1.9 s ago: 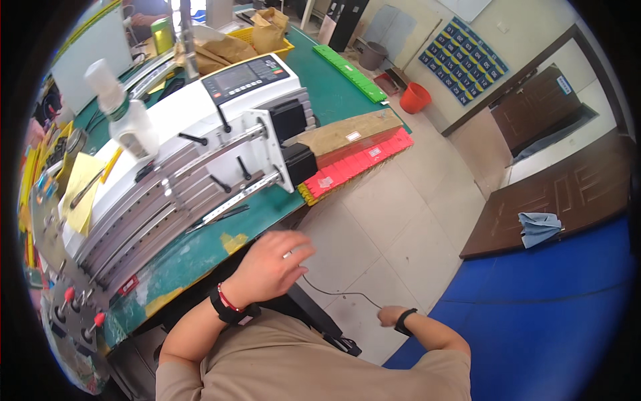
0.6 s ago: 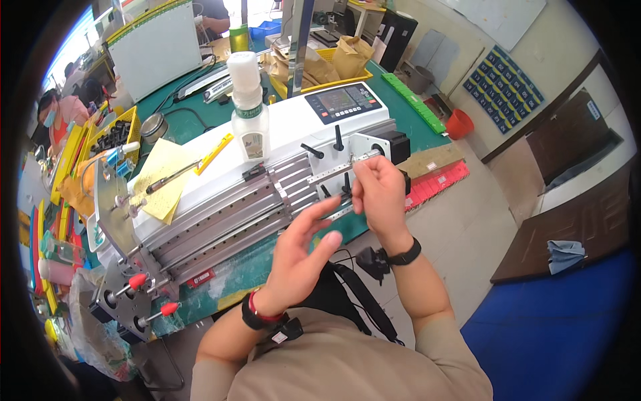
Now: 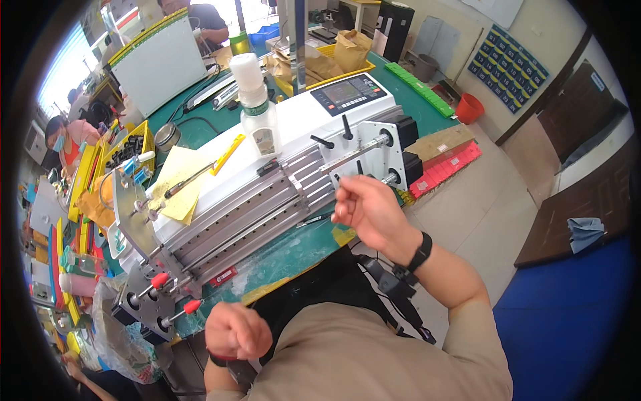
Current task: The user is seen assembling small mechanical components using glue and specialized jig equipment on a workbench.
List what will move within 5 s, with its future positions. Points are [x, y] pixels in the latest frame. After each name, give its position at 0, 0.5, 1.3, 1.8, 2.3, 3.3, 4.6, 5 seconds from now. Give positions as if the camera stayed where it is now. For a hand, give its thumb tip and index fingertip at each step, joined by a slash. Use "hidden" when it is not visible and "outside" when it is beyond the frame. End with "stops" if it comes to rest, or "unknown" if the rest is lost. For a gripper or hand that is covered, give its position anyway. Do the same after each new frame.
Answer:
small white glue bottle: [246, 72] [246, 72] [246, 72] [246, 72] [246, 72] [246, 72] [246, 72] [281, 59]
left hand: [227, 337]/[245, 347] [182, 283]/[177, 277] [189, 275]/[172, 264] [191, 266]/[174, 263] [158, 280]/[156, 283] [284, 316]/[271, 315] [252, 341]/[234, 338] [221, 334]/[202, 334]
right hand: [345, 179]/[343, 187] [289, 242]/[290, 245] [206, 285]/[202, 286] [194, 258]/[191, 252] [260, 321]/[261, 317] [291, 283]/[288, 273] [300, 97]/[332, 48] [263, 58]/[282, 49]

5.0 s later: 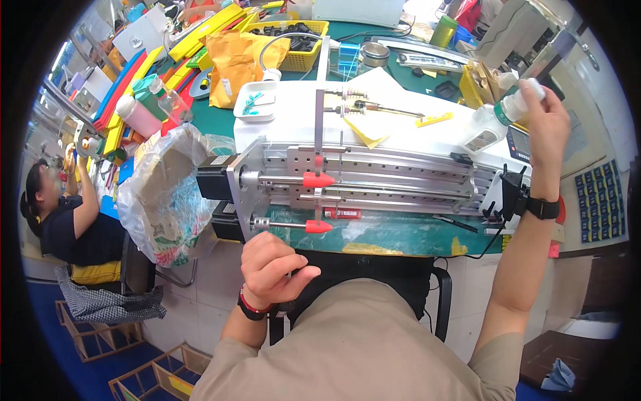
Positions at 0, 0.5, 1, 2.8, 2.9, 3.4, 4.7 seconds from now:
small white glue bottle: [527, 96] [404, 226] [394, 220] [385, 215] [383, 216] [391, 216] [522, 96]
black pen-shaped craft knife: [456, 223] [456, 223] [456, 223] [456, 223] [456, 223] [456, 223] [444, 216]
left hand: [323, 271]/[302, 260] [309, 241]/[310, 226] [316, 250]/[314, 246] [333, 262]/[339, 254] unknown
right hand: [517, 83]/[520, 83] [385, 224]/[404, 206] [370, 217]/[391, 199] [355, 217]/[380, 191] [353, 218]/[379, 193] [362, 220]/[390, 194] [446, 232]/[453, 224]

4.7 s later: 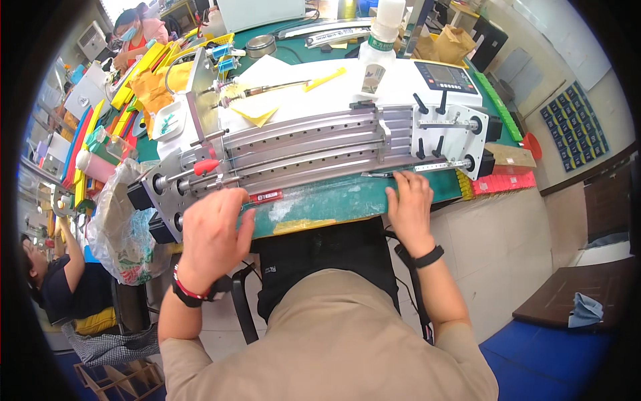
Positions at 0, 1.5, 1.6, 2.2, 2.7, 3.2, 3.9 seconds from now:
black pen-shaped craft knife: [381, 174] [290, 224] [289, 223] [281, 229] [369, 222] [361, 180] [361, 180]
left hand: [248, 212]/[243, 203] [240, 209]/[247, 199] [240, 209]/[247, 199] [243, 211]/[254, 200] [134, 234]/[104, 209] [240, 174]/[237, 157] [237, 182]/[236, 172]
right hand: [387, 190]/[392, 179] [290, 228]/[273, 214] [288, 227]/[272, 214] [283, 235]/[267, 220] [368, 224]/[354, 214] [384, 192]/[368, 192] [285, 172]/[283, 169]

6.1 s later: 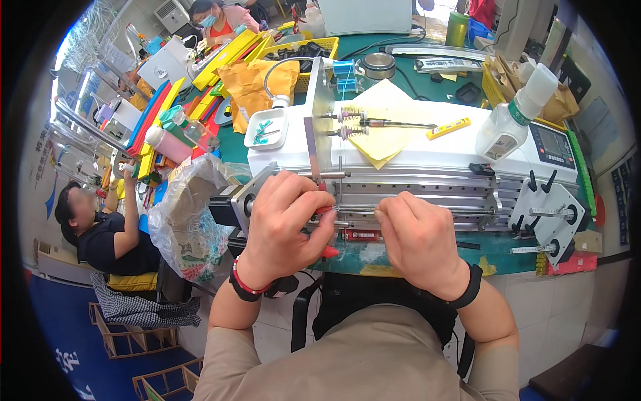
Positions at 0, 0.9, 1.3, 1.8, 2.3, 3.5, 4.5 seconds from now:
left hand: [328, 214]/[327, 206] [350, 251]/[359, 246] [375, 249]/[382, 243] [351, 230]/[361, 217] [304, 202]/[300, 205] [347, 252]/[349, 246] [365, 289]/[378, 290]
right hand: [380, 215]/[388, 215] [403, 189]/[403, 185] [360, 212]/[353, 212] [377, 253]/[384, 246] [506, 250]/[509, 243] [353, 247]/[373, 246] [531, 235]/[529, 250]

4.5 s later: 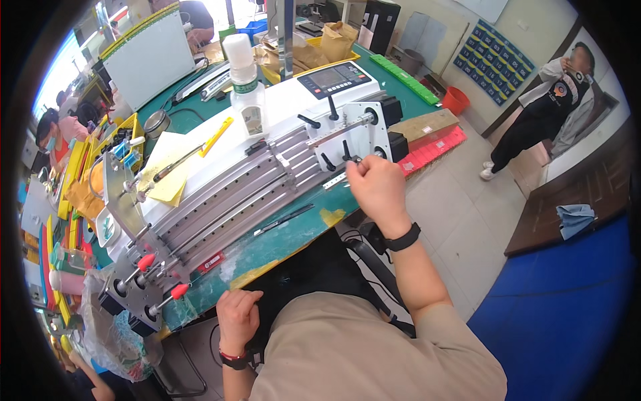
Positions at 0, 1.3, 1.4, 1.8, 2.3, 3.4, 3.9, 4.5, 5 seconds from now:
left hand: [253, 304]/[260, 297] [254, 306]/[263, 300] [257, 304]/[266, 297] [258, 274]/[250, 249] [251, 300]/[246, 296] [381, 208]/[384, 177] [381, 208]/[385, 177] [386, 216]/[389, 184] [389, 260]/[392, 251]
right hand: [348, 163]/[361, 175] [332, 193]/[329, 195] [330, 192]/[327, 195] [314, 205]/[315, 209] [257, 304]/[258, 295] [436, 159]/[437, 161] [430, 165]/[432, 164] [418, 245]/[419, 247] [391, 258]/[394, 254]

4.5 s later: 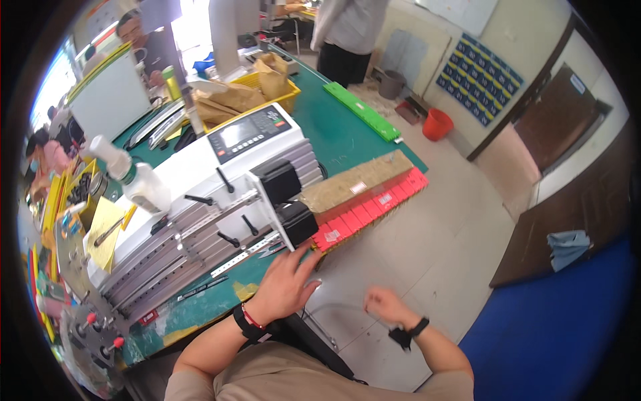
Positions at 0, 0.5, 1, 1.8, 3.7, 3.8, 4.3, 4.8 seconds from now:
left hand: [314, 284]/[315, 251] [298, 344]/[298, 337] [211, 339]/[206, 336] [262, 282]/[279, 261] [134, 338]/[121, 332] [134, 341]/[120, 332] [133, 329]/[129, 328] [143, 354]/[142, 355]
right hand: [368, 304]/[369, 306] [308, 337]/[312, 333] [217, 337]/[217, 337] [292, 298]/[294, 304] [137, 332]/[132, 327] [139, 329]/[132, 325] [160, 325]/[170, 324] [149, 321]/[156, 331]

